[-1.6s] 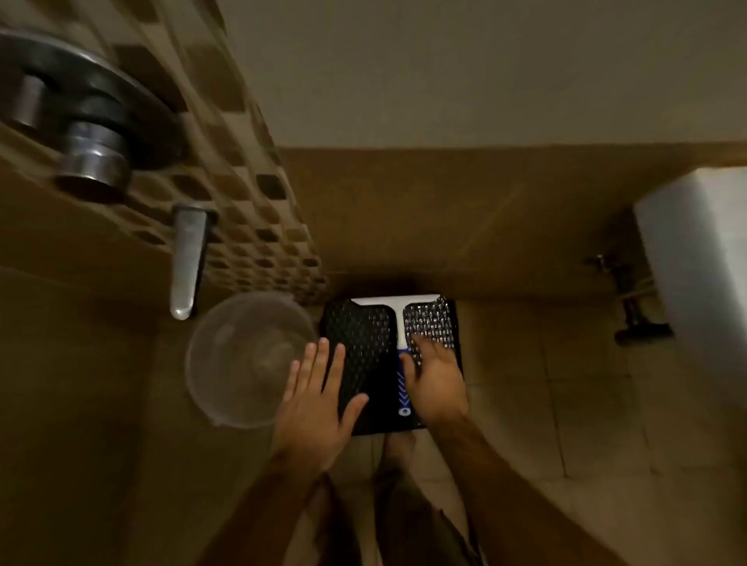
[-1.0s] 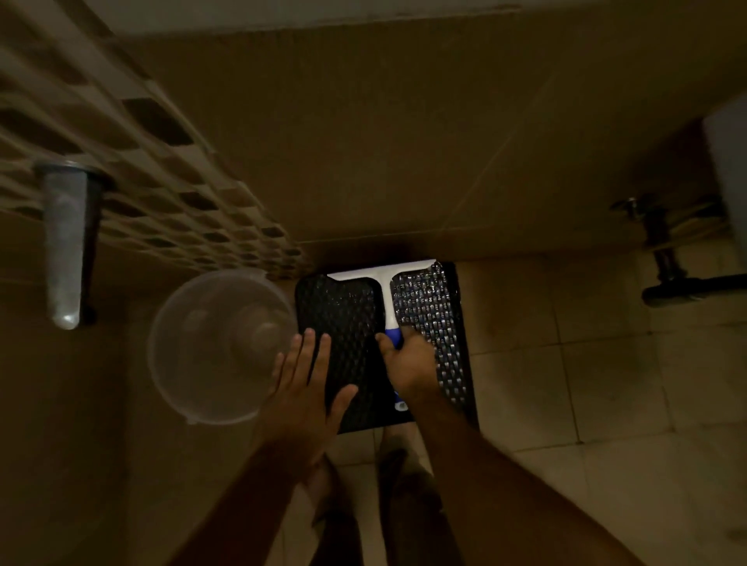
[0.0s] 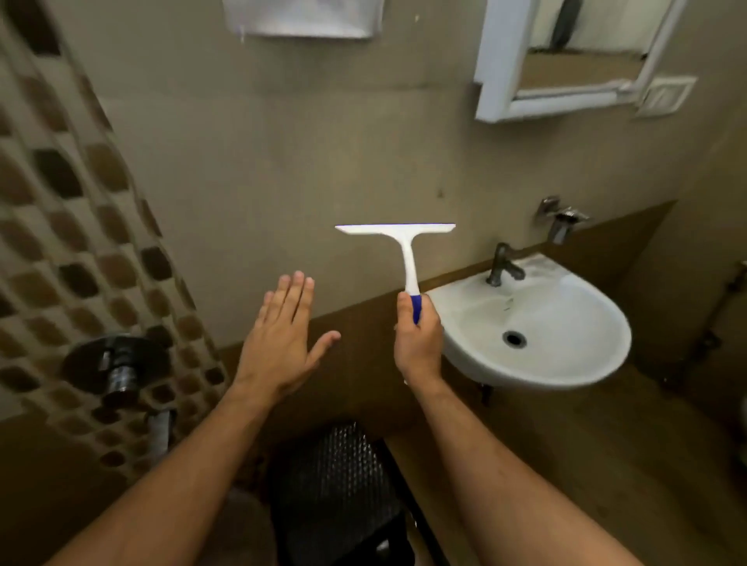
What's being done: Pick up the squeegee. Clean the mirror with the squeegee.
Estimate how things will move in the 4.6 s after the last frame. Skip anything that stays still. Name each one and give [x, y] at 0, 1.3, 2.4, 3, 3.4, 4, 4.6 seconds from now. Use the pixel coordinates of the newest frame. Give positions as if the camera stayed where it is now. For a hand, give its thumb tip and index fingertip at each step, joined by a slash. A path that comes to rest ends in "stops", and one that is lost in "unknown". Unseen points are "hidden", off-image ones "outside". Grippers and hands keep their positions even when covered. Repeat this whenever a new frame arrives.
white squeegee with blue handle: [411, 280] outside outside outside outside outside outside
left hand: [333, 328]/[305, 280] outside outside outside outside outside outside
right hand: [403, 293]/[397, 309] outside outside outside outside outside outside

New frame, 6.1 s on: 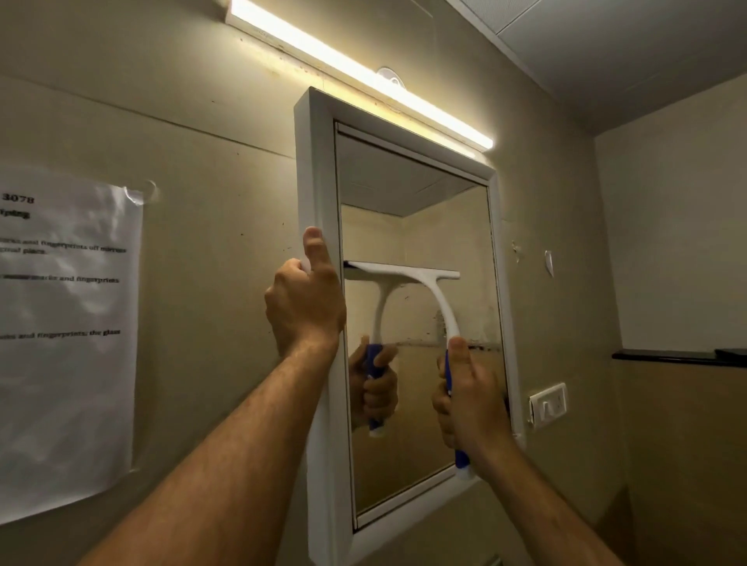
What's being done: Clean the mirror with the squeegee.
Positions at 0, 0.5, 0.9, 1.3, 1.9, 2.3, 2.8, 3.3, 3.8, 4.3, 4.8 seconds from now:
white squeegee with blue handle: [452, 328] [453, 329] [458, 347] [463, 368] [471, 367] [467, 372] [471, 397] [467, 367] [463, 370] [465, 445] [470, 474]
left hand: [306, 231]/[321, 282] [306, 233]/[322, 281] [308, 237]/[321, 284] [308, 238]/[324, 285] [311, 259]/[333, 287] [311, 263]/[331, 290] [310, 262]/[333, 300] [310, 262]/[334, 291] [311, 263]/[333, 295] [307, 265]/[318, 283] [307, 264]/[298, 284]

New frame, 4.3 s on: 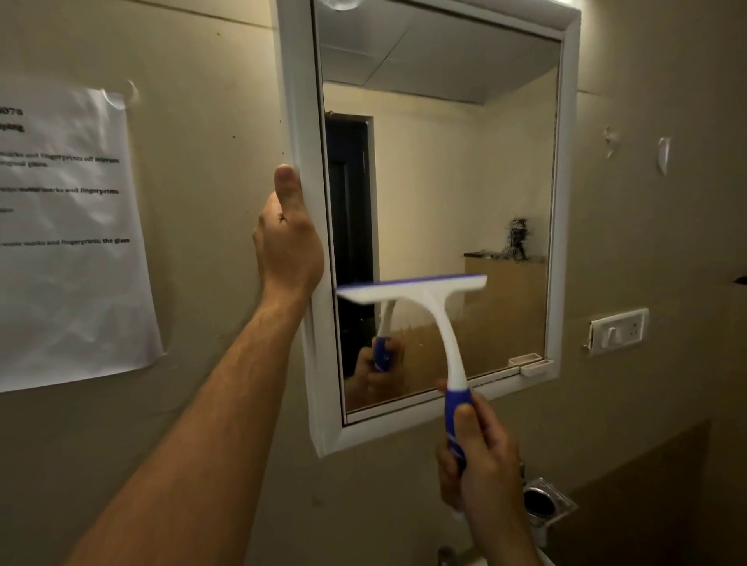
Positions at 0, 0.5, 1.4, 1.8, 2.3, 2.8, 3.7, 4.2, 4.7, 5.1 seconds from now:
white squeegee with blue handle: [455, 369] [455, 397] [449, 335] [454, 313] [448, 380] [464, 445] [464, 178] [457, 207] [444, 142] [439, 116]
left hand: [280, 169]/[311, 190] [279, 168]/[293, 192] [279, 172]/[295, 182] [283, 173]/[316, 209] [300, 272]/[320, 320] [297, 274]/[315, 322] [362, 208]/[339, 228] [379, 206]/[361, 241] [280, 118]/[306, 153] [273, 115]/[302, 152]
right hand: [457, 406]/[436, 382] [459, 430]/[432, 410] [449, 367]/[426, 383] [453, 343]/[430, 362] [444, 408]/[422, 433] [461, 468]/[443, 495] [471, 187]/[437, 226] [468, 206]/[435, 251] [455, 146]/[422, 191] [447, 118]/[413, 171]

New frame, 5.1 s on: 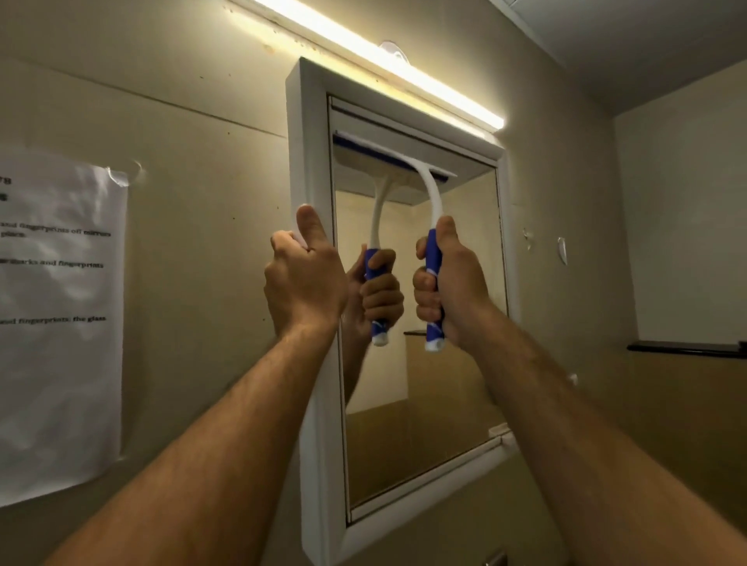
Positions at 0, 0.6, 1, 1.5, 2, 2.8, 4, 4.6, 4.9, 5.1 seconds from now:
white squeegee with blue handle: [437, 214] [441, 310] [450, 427] [460, 519] [462, 542] [477, 555] [478, 529] [492, 401] [492, 415] [496, 381]
left hand: [297, 204]/[309, 236] [299, 250]/[324, 303] [301, 250]/[321, 308] [299, 272]/[319, 331] [301, 307]/[323, 365] [296, 380]/[316, 437] [293, 381]/[331, 404] [313, 200]/[303, 232] [308, 195]/[299, 238] [313, 197]/[304, 232]
right hand: [445, 216]/[414, 255] [449, 318]/[418, 353] [457, 442]/[430, 475] [466, 542]/outside [468, 562]/outside outside [484, 545]/outside [499, 410]/[476, 443] [502, 425]/[478, 456] [499, 385]/[483, 423]

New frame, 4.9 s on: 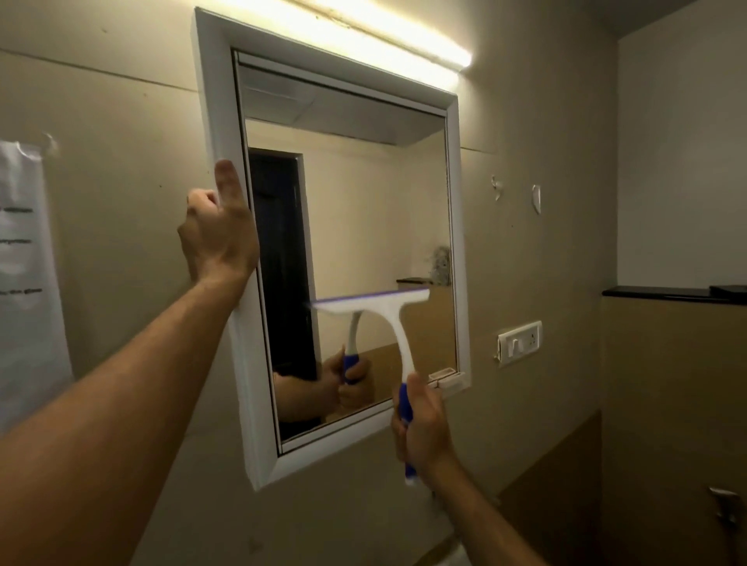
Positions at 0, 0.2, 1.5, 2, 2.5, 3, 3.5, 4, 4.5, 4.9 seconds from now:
white squeegee with blue handle: [407, 364] [414, 335] [433, 155] [434, 157] [440, 184] [441, 177] [441, 225] [443, 267] [444, 279] [443, 259]
right hand: [412, 373]/[393, 399] [415, 339]/[401, 371] [439, 155]/[420, 182] [440, 158]/[421, 186] [445, 186]/[427, 209] [446, 177]/[428, 204] [445, 230]/[428, 254] [444, 273]/[430, 294] [445, 284]/[430, 305] [444, 264]/[427, 286]

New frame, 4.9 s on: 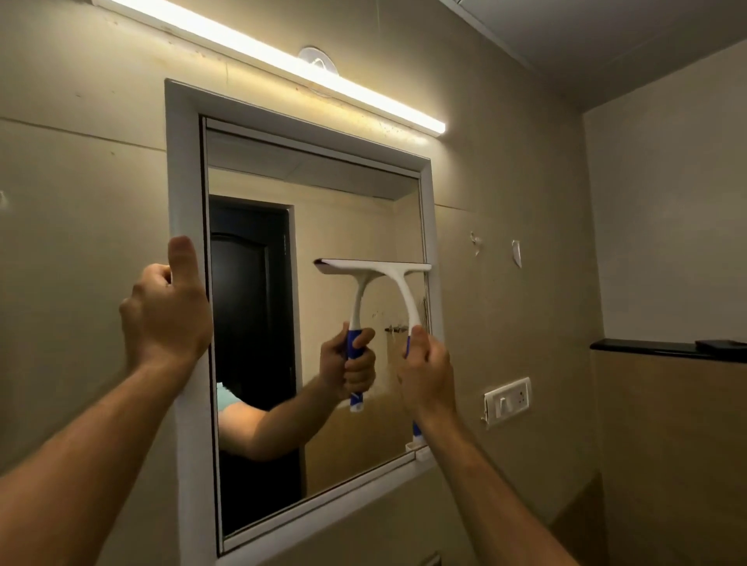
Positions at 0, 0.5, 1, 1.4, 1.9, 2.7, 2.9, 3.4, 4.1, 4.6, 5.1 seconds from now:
white squeegee with blue handle: [414, 320] [415, 340] [419, 390] [420, 411] [421, 422] [423, 406] [423, 410] [426, 398] [429, 447] [439, 449] [440, 484]
left hand: [172, 234]/[209, 294] [170, 238]/[186, 288] [170, 237]/[182, 281] [330, 337]/[298, 375] [172, 245]/[184, 288] [172, 246]/[184, 285] [175, 248]/[182, 286] [175, 259]/[183, 308] [181, 323]/[186, 384] stops
right hand: [415, 325]/[399, 349] [417, 348]/[402, 373] [419, 395]/[403, 422] [418, 419]/[403, 442] [421, 433]/[406, 457] [424, 415]/[408, 442] [423, 420]/[407, 447] [429, 409]/[411, 435] [430, 460]/[415, 486] [443, 458]/[425, 485] [443, 494]/[431, 526]

